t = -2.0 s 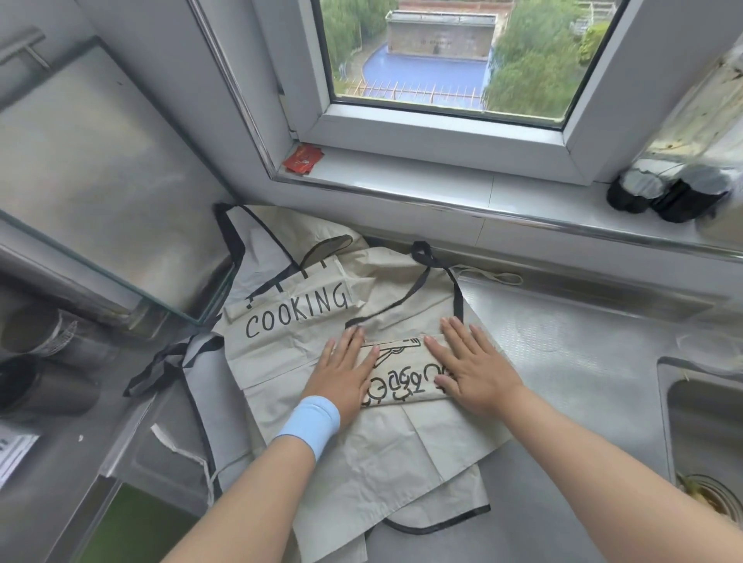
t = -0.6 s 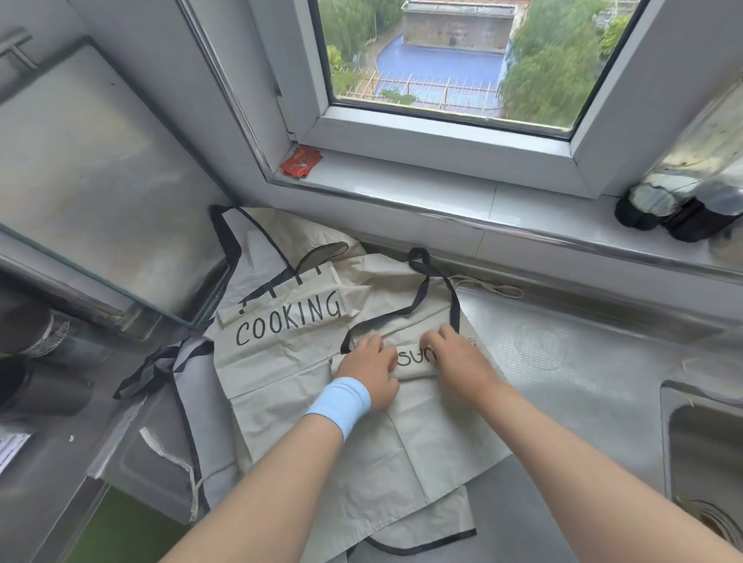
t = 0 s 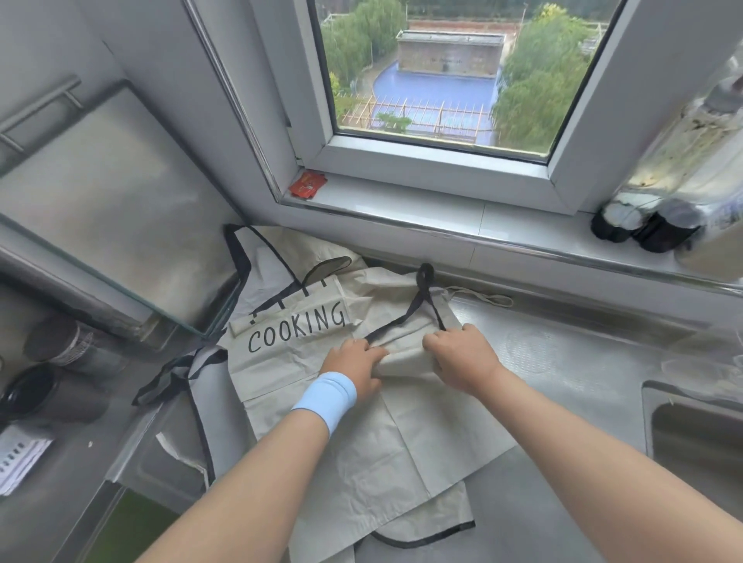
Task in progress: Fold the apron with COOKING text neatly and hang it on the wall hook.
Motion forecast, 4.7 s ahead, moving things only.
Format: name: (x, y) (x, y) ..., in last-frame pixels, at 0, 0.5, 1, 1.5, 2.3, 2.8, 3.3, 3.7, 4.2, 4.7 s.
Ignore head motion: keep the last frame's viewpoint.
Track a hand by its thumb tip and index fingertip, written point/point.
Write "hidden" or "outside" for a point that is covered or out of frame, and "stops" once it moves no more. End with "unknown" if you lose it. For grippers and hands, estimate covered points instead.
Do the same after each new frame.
beige printed apron with black neck strap: (404, 356) (344, 336) (123, 136) outside outside outside outside outside outside outside
left hand: (379, 379)/(385, 352) (308, 358)/(316, 356) (85, 173)/(146, 159) outside/(4, 46) outside outside outside outside outside outside
right hand: (454, 371)/(444, 361) (372, 326)/(357, 310) (192, 151)/(149, 69) outside outside outside outside outside outside outside

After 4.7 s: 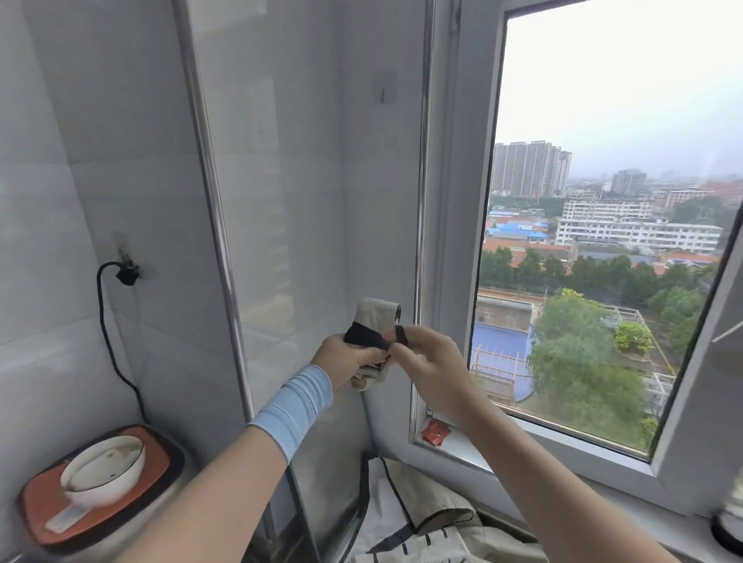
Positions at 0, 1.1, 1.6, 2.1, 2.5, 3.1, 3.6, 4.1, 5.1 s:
beige printed apron with black neck strap: (371, 339) (385, 343) (388, 352) (384, 350) (387, 349) (380, 350) (380, 347) (381, 336) (409, 234)
left hand: (391, 354)/(378, 353) (370, 337)/(385, 330) (378, 333)/(391, 330) (378, 343)/(375, 338) (394, 342)/(395, 332) (376, 324)/(377, 325) (375, 323)/(384, 336) (379, 336)/(374, 315) (399, 193)/(402, 200)
right hand: (395, 351)/(384, 349) (406, 340)/(394, 352) (399, 343)/(405, 356) (391, 339)/(386, 346) (396, 332)/(389, 341) (386, 332)/(386, 345) (391, 321)/(392, 327) (391, 290)/(389, 302) (416, 187)/(413, 206)

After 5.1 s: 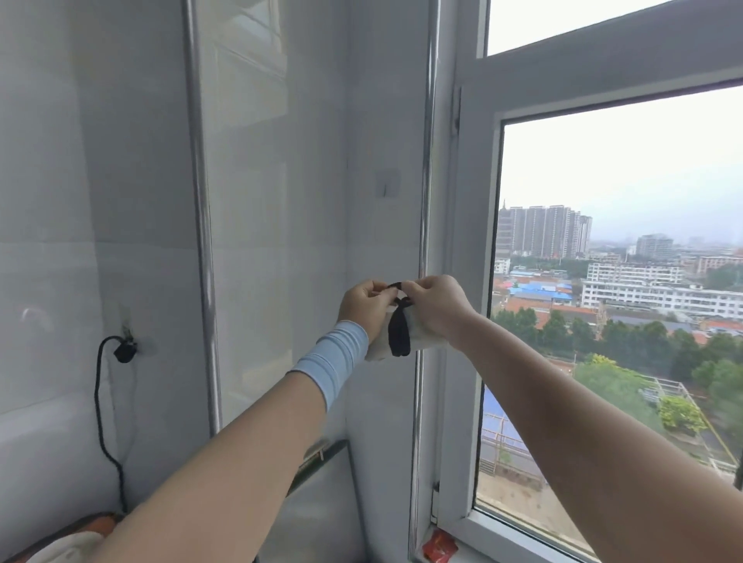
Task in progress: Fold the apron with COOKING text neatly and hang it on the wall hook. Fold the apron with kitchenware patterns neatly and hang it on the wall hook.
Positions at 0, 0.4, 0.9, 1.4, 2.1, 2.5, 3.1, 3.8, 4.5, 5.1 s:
beige printed apron with black neck strap: (401, 332) (381, 248) (378, 228) (386, 243) stops
left hand: (392, 289)/(394, 296) (373, 213)/(371, 211) (367, 198)/(372, 199) (365, 231)/(371, 239) (372, 260)/(374, 245) (431, 485)/(430, 487) outside outside outside outside
right hand: (409, 284)/(406, 301) (392, 207)/(386, 216) (391, 189)/(392, 199) (393, 220)/(394, 230) (399, 256)/(400, 240) (443, 510)/(440, 519) outside outside outside outside

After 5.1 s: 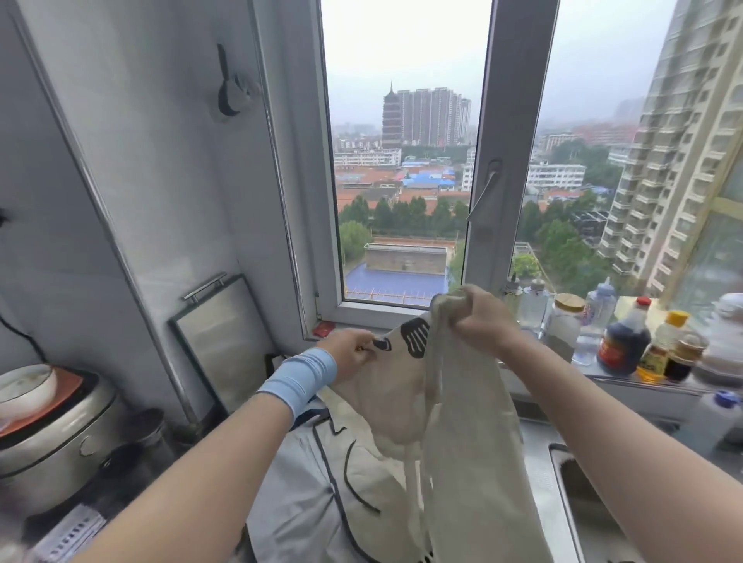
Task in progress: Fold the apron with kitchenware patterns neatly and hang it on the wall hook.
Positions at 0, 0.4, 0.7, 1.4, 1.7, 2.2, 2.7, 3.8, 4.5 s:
beige apron with COOKING text: (459, 441) (310, 464) (277, 477) (374, 460) (383, 490) (373, 494) (375, 449) (360, 477) (347, 498)
left hand: (371, 351)/(376, 352) (317, 364)/(322, 352) (271, 382)/(261, 378) (356, 375)/(363, 364) (355, 447)/(373, 434) (365, 429)/(366, 433) (343, 392)/(349, 386) (402, 532)/(402, 533) outside
right hand: (451, 317)/(445, 304) (404, 355)/(412, 361) (397, 361)/(391, 374) (421, 380)/(411, 364) (424, 447)/(406, 432) (409, 420)/(413, 421) (418, 383)/(406, 365) (429, 528)/(451, 543) outside

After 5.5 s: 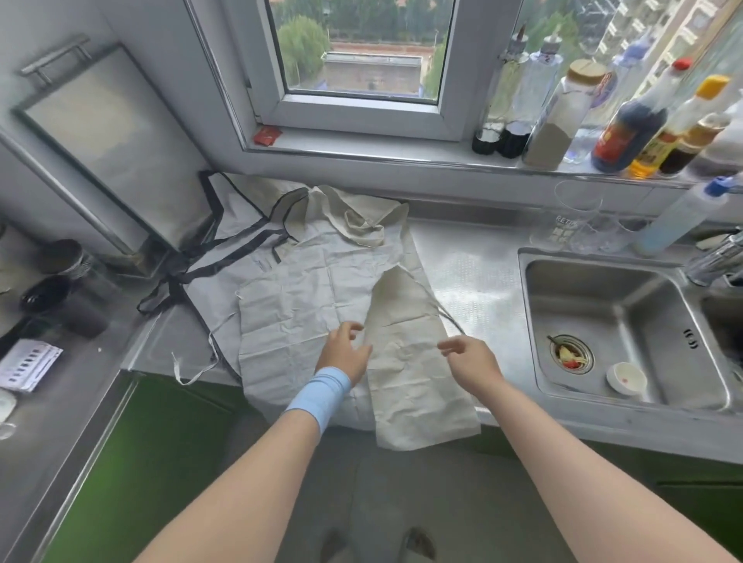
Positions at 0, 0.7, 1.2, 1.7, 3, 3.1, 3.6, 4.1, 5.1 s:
beige apron with COOKING text: (354, 313) (361, 308) (358, 298) (345, 279) (357, 289) (356, 288) (340, 295) (338, 302) (342, 296)
left hand: (368, 345)/(362, 332) (395, 319)/(402, 308) (376, 299)/(394, 282) (354, 234)/(361, 231) (370, 254)/(364, 232) (370, 246)/(366, 225) (296, 267)/(289, 251) (263, 302)/(242, 290) (270, 337)/(269, 307)
right hand: (457, 359)/(436, 347) (446, 322)/(438, 311) (444, 304)/(443, 305) (354, 216)/(352, 219) (382, 249)/(364, 224) (378, 248)/(367, 234) (356, 251)/(359, 235) (312, 279)/(321, 260) (328, 310)/(326, 291)

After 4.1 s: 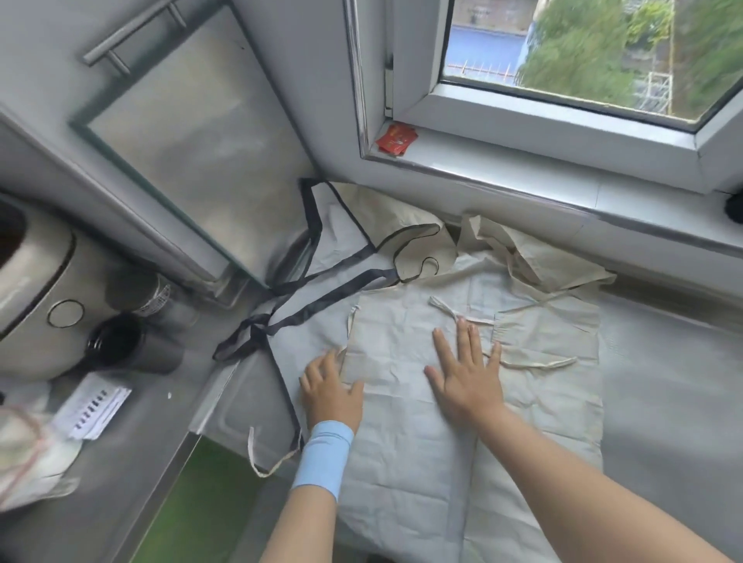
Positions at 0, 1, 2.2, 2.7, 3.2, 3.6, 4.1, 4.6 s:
beige apron with COOKING text: (459, 406) (491, 452) (495, 493) outside (571, 488) (576, 474) (574, 457) (563, 465)
left hand: (360, 383)/(335, 357) (380, 498)/(381, 438) outside outside (534, 552)/(540, 517) (506, 484)/(511, 467) (498, 480)/(508, 480) (509, 562)/outside
right hand: (429, 366)/(440, 331) (457, 447)/(454, 407) outside outside outside/(655, 528) (610, 542)/(595, 517) (532, 482)/(509, 470) (515, 511)/(497, 495)

